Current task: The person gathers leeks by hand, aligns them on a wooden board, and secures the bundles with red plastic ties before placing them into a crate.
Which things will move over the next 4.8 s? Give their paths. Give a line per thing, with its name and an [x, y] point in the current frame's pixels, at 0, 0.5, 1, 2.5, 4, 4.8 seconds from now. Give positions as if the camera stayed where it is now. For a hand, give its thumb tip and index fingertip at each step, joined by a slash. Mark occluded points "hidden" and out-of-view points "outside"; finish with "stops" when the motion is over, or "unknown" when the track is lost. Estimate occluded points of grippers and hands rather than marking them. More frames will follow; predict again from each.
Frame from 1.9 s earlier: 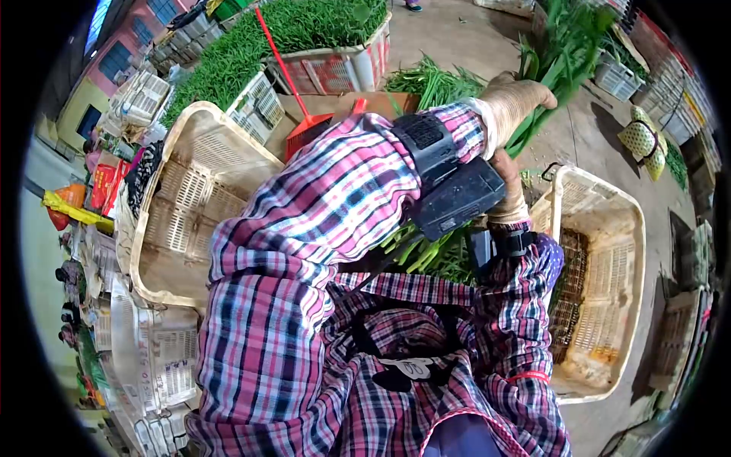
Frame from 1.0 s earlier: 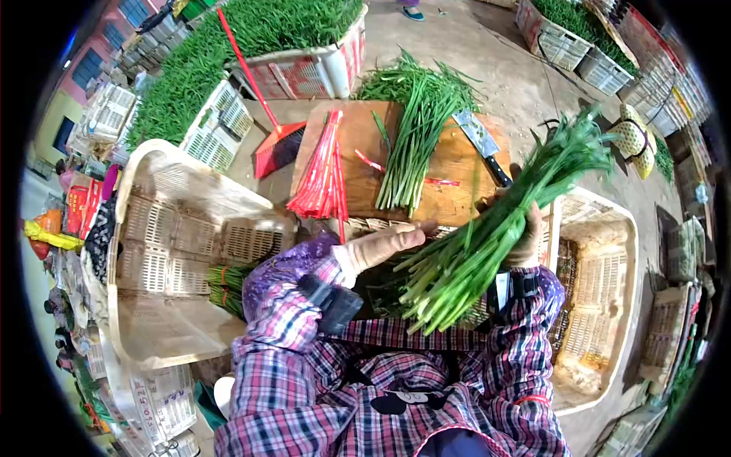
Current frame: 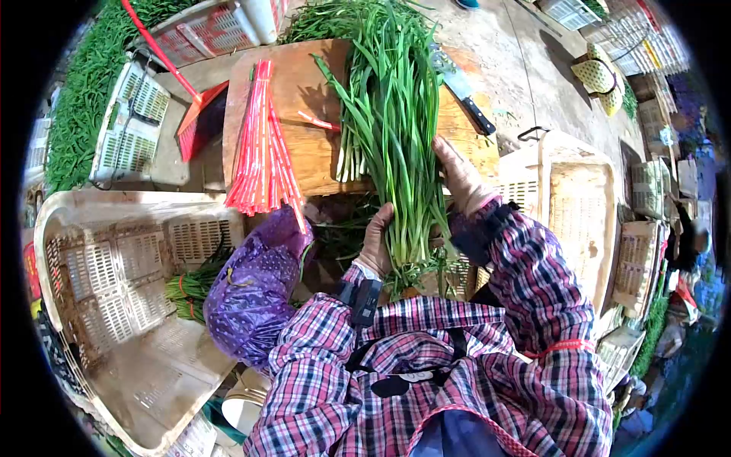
bunch of green leeks: [402, 149] [412, 128] [409, 129] [418, 146] [455, 203] [452, 183]
left hand: [388, 200]/[419, 197] [412, 206]/[423, 208] [421, 226]/[420, 226] [403, 249]/[406, 247] [398, 314]/[395, 309] [363, 306]/[363, 294]
right hand: [437, 137]/[431, 135] [436, 232]/[425, 226] [402, 247]/[414, 248] [427, 274]/[433, 242] [474, 235]/[475, 225] [446, 268]/[449, 257]

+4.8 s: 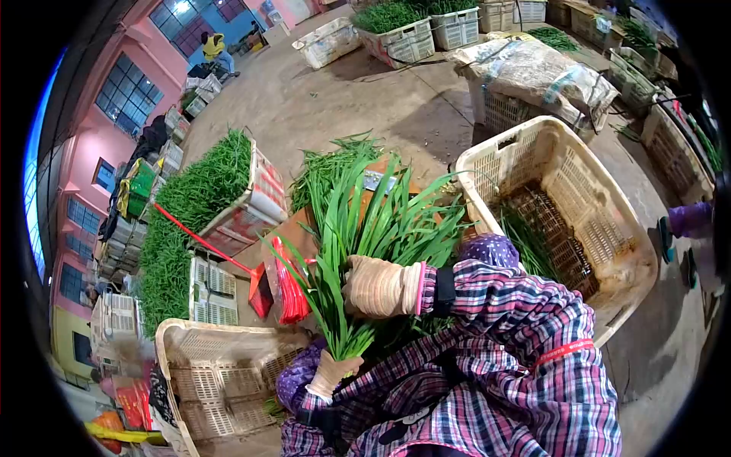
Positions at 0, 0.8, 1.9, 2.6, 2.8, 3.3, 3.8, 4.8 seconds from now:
bunch of green leeks: [360, 257] [348, 286] [349, 289] [352, 305] [335, 307] [298, 329] [265, 315] [246, 239]
left hand: [358, 357]/[357, 349] [343, 370]/[341, 364] [344, 373]/[342, 367] [342, 389]/[341, 369] [333, 393]/[330, 371] [318, 412]/[317, 398] [290, 394]/[301, 392] [250, 294]/[268, 294]
right hand: [362, 305]/[361, 298] [443, 214]/[444, 208] [407, 268]/[405, 264] [394, 253]/[386, 248] [384, 227]/[378, 225] [391, 66]/[393, 65] [402, 102]/[399, 87] [558, 394]/[562, 387]

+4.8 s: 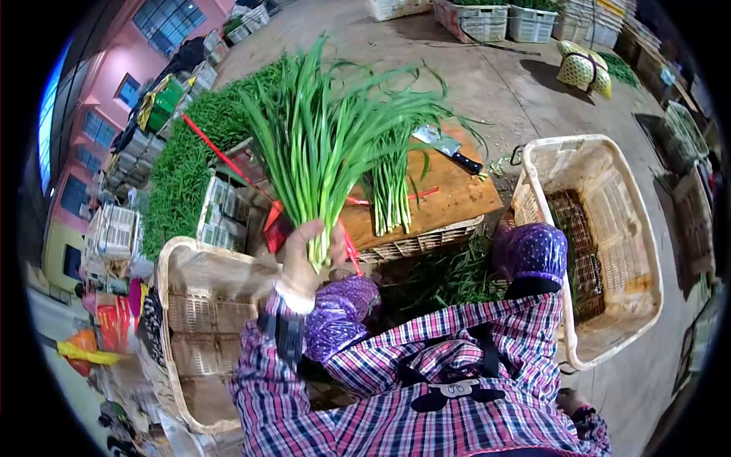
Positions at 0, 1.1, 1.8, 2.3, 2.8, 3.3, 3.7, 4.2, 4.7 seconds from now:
bunch of green leeks: [318, 154] [340, 101] [384, 175] [386, 177] [389, 174] [377, 147] stops
bunch of green leeks: [573, 257] [573, 257] [573, 257] [573, 257] [573, 257] [573, 257] [573, 257] [573, 257] [566, 237]
left hand: [317, 218]/[335, 222] [347, 132]/[359, 138] [385, 206]/[394, 208] [378, 204]/[383, 223] [374, 201]/[375, 205] [369, 193]/[376, 202] [337, 207]/[341, 218] [537, 128]/[542, 144] [573, 144]/[580, 148]
right hand: [555, 395]/[558, 391] [591, 389]/[590, 393] [386, 189]/[379, 185] [365, 194]/[363, 193] [361, 192]/[353, 182] [383, 241]/[384, 241] [540, 232]/[531, 222] [580, 289]/[581, 286] [560, 267]/[578, 257]

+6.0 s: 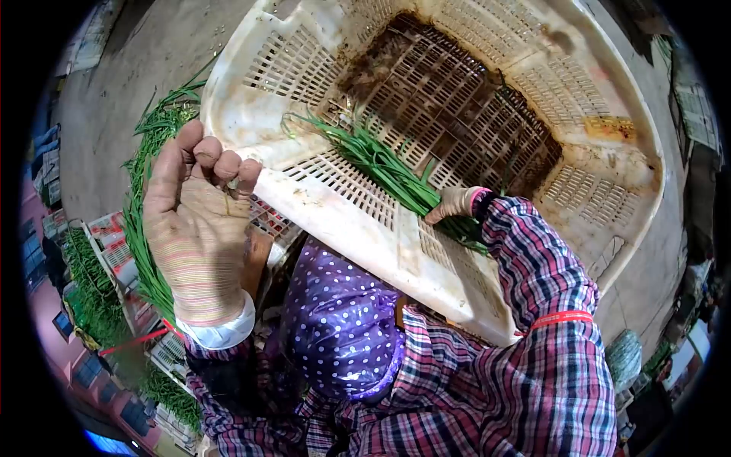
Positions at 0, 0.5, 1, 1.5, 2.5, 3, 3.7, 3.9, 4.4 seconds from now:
bunch of green leeks: [397, 181] [431, 203] [436, 453] hidden outside outside outside outside [378, 455]
left hand: [166, 152]/[199, 127] [273, 275]/[302, 240] [473, 369]/[473, 287] unknown
right hand: [425, 221]/[434, 205] [454, 233]/[448, 216] [507, 391]/[456, 327] outside outside/[186, 437] [192, 419]/[187, 398] [246, 442]/[241, 421] [244, 438]/[239, 419] [245, 433]/[243, 415]

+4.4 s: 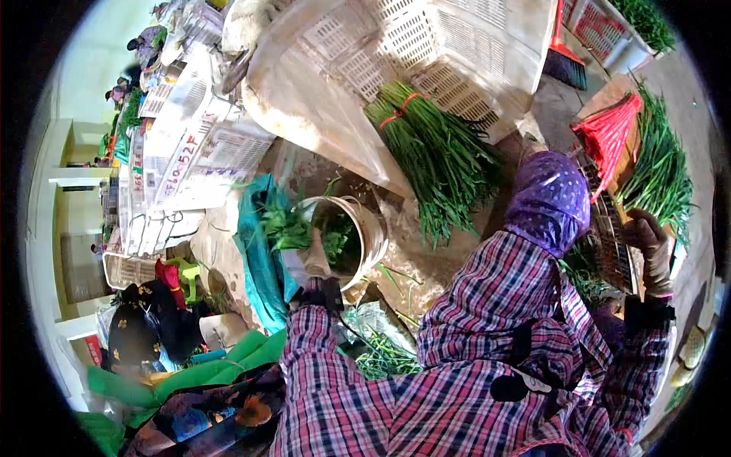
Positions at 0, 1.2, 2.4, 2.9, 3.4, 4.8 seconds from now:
bunch of green leeks: [306, 232] [250, 261] [356, 256] [701, 175] [668, 167] [627, 128]
left hand: [301, 228]/[282, 225] [229, 248]/[223, 243] [363, 268]/[354, 246] unknown
right hand: [641, 218]/[631, 211] [638, 244]/[634, 234] [658, 279]/[653, 267] [653, 297]/[651, 285] [656, 320]/[667, 303] [658, 298]/[648, 297]

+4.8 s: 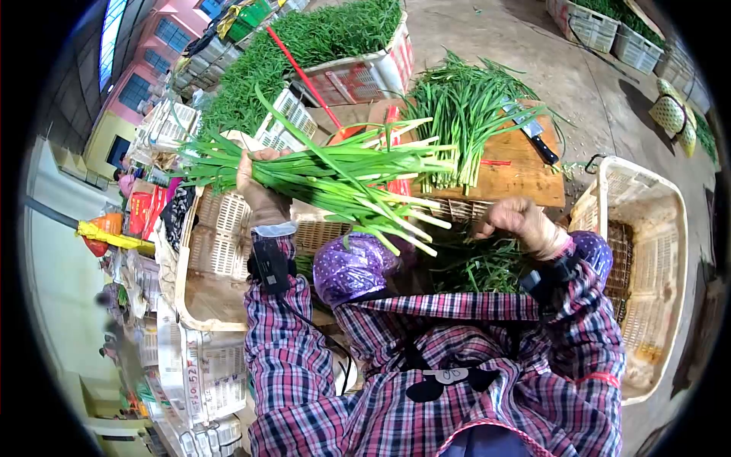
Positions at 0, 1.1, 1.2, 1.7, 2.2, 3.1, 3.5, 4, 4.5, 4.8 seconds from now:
bunch of green leeks: [308, 179] [327, 183] [327, 185] [330, 189] [335, 189] [320, 188] [320, 187] [331, 187] [347, 198] [343, 200]
left hand: [245, 148]/[264, 154] [257, 157]/[275, 160] [256, 160]/[275, 164] [259, 166]/[278, 171] [260, 158]/[280, 159] [261, 159]/[277, 164] [282, 155]/[301, 155] [314, 154]/[328, 157] [280, 176]/[296, 173] [278, 178]/[289, 177]
right hand: [491, 216]/[484, 227] [443, 232]/[434, 238] [458, 239]/[450, 248] [454, 234]/[455, 199] [439, 248]/[445, 247] [418, 245]/[431, 234] [448, 230]/[454, 231] [494, 211]/[496, 205] [465, 241]/[472, 236] [489, 233]/[495, 229]

